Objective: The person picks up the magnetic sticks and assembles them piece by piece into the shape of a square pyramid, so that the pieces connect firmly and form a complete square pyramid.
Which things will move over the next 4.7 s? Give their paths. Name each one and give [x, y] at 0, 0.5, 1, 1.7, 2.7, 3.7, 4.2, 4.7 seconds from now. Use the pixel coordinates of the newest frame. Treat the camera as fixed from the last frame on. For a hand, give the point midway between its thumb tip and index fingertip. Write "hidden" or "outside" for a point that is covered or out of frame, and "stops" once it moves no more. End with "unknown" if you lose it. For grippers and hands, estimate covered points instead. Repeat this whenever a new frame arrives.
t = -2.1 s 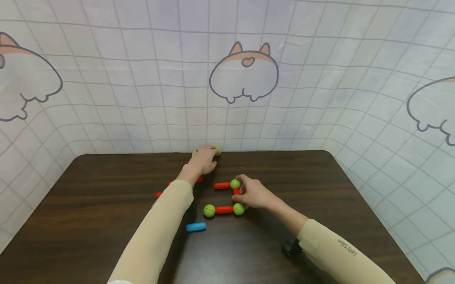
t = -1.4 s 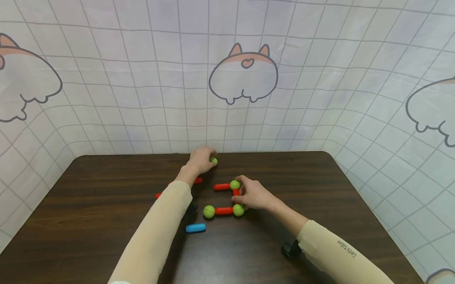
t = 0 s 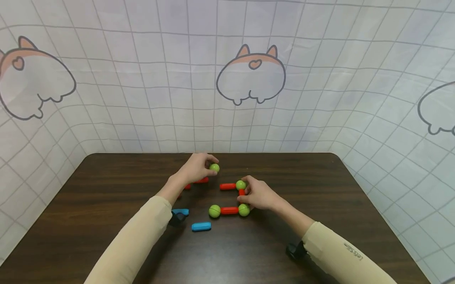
green magnetic ball: [215, 169] [213, 180] [211, 189] [213, 190] [217, 188] [227, 183] [234, 181] [237, 182]
left hand: [218, 167] [216, 179] [214, 188] [217, 188] [202, 180] [204, 179] stops
right hand: [238, 188] [239, 188] [239, 188] [238, 189] [239, 185] [246, 189] [247, 194] [242, 184]

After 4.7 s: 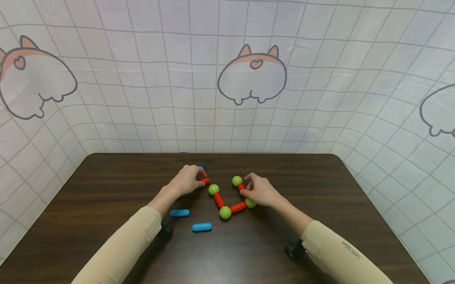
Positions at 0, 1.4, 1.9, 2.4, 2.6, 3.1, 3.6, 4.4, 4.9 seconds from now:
red magnetic stick: [204, 181] [221, 172] [228, 174] [227, 179] [228, 179] [226, 183] stops
left hand: [206, 179] [223, 171] [229, 174] [230, 178] [229, 178] [229, 181] [230, 182] [215, 172] [199, 174]

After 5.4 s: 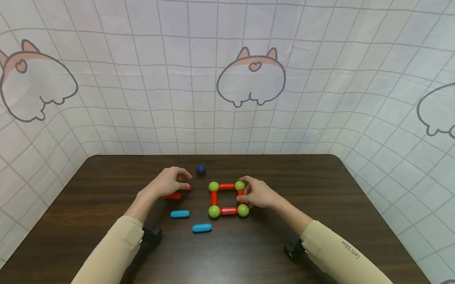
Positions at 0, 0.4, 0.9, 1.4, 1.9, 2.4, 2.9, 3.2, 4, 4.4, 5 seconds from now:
red magnetic stick: [185, 188] [184, 188] [186, 186] [191, 180] [198, 178] [205, 176] [211, 176] stops
left hand: [191, 180] [190, 184] [190, 184] [195, 179] [201, 178] [208, 174] [214, 175] stops

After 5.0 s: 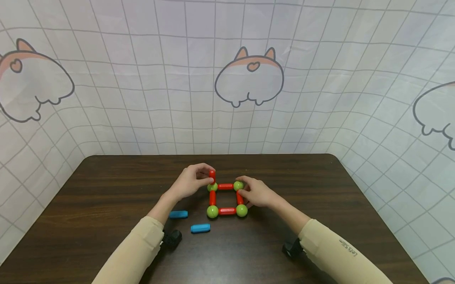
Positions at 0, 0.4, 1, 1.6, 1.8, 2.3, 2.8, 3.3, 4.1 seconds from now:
green magnetic ball: [238, 186] [238, 186] [242, 187] [246, 191] [247, 192] [248, 201] [248, 203] [245, 207] [243, 209]
red magnetic stick: [225, 186] [225, 186] [229, 187] [234, 187] [235, 188] [241, 191] [240, 192] [240, 195] [239, 197]
red magnetic stick: [212, 177] [212, 177] [216, 177] [222, 173] [225, 173] [236, 173] [236, 173] [238, 175] [239, 177]
blue magnetic stick: [178, 214] [178, 214] [178, 214] [178, 214] [178, 214] [178, 214] [180, 214] [181, 214] [194, 189]
left hand: [214, 175] [215, 175] [209, 175] [198, 181] [196, 188] [188, 205] [185, 211] [185, 213] [198, 186]
right hand: [236, 184] [236, 184] [239, 185] [243, 188] [244, 190] [248, 197] [239, 182] stops

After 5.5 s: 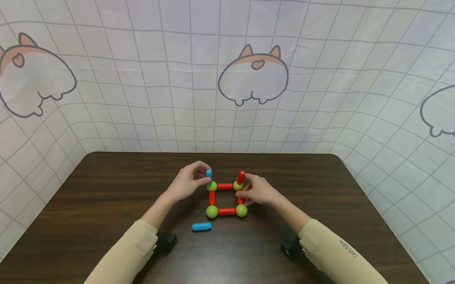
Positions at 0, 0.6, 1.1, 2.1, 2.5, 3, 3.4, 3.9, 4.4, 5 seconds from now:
green magnetic ball: [241, 211] [241, 211] [241, 211] [241, 211] [241, 211] [241, 211] [241, 211] [240, 212] [239, 214] [230, 216]
red magnetic stick: [240, 177] [240, 177] [240, 177] [240, 177] [240, 177] [240, 177] [242, 178] [245, 179] [246, 181] [247, 186]
blue magnetic stick: [209, 177] [211, 177] [212, 177] [212, 177] [211, 177] [211, 177] [213, 176] [216, 175] [217, 175] [222, 173]
left hand: [211, 174] [213, 174] [214, 175] [214, 175] [214, 175] [214, 175] [213, 174] [209, 178] [205, 186] [203, 195]
right hand: [238, 182] [238, 183] [238, 183] [237, 183] [237, 183] [236, 185] [237, 184] [239, 186] [240, 187] [241, 191]

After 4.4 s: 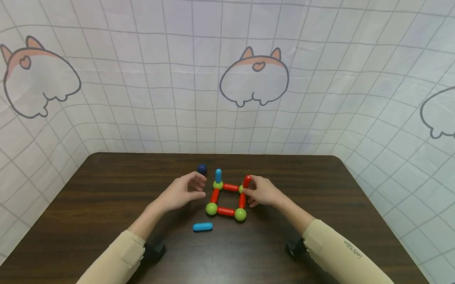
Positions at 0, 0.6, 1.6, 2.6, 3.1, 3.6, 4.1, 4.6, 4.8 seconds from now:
green magnetic ball: [240, 215] [231, 217] [220, 220] [223, 215] [217, 214] stops
red magnetic stick: [242, 201] [238, 205] [232, 211] [236, 208] [231, 211] stops
red magnetic stick: [247, 181] [248, 187] [246, 194] [251, 193] [248, 200] [248, 200] [248, 200] [247, 203] [247, 204]
blue magnetic stick: [218, 176] [223, 173] [225, 175] [233, 174] [238, 176] [238, 176] [237, 175] [241, 177] [241, 178]
blue magnetic stick: [203, 226] [203, 226] [203, 226] [203, 226] [203, 227] [202, 225] [202, 216] [202, 204] [202, 196]
left hand: [206, 186] [204, 195] [202, 196] [205, 219] [205, 226] [204, 223] [205, 214] [203, 205] [205, 198]
right hand: [241, 188] [242, 192] [241, 200] [246, 199] [244, 205] [246, 188] [239, 184] stops

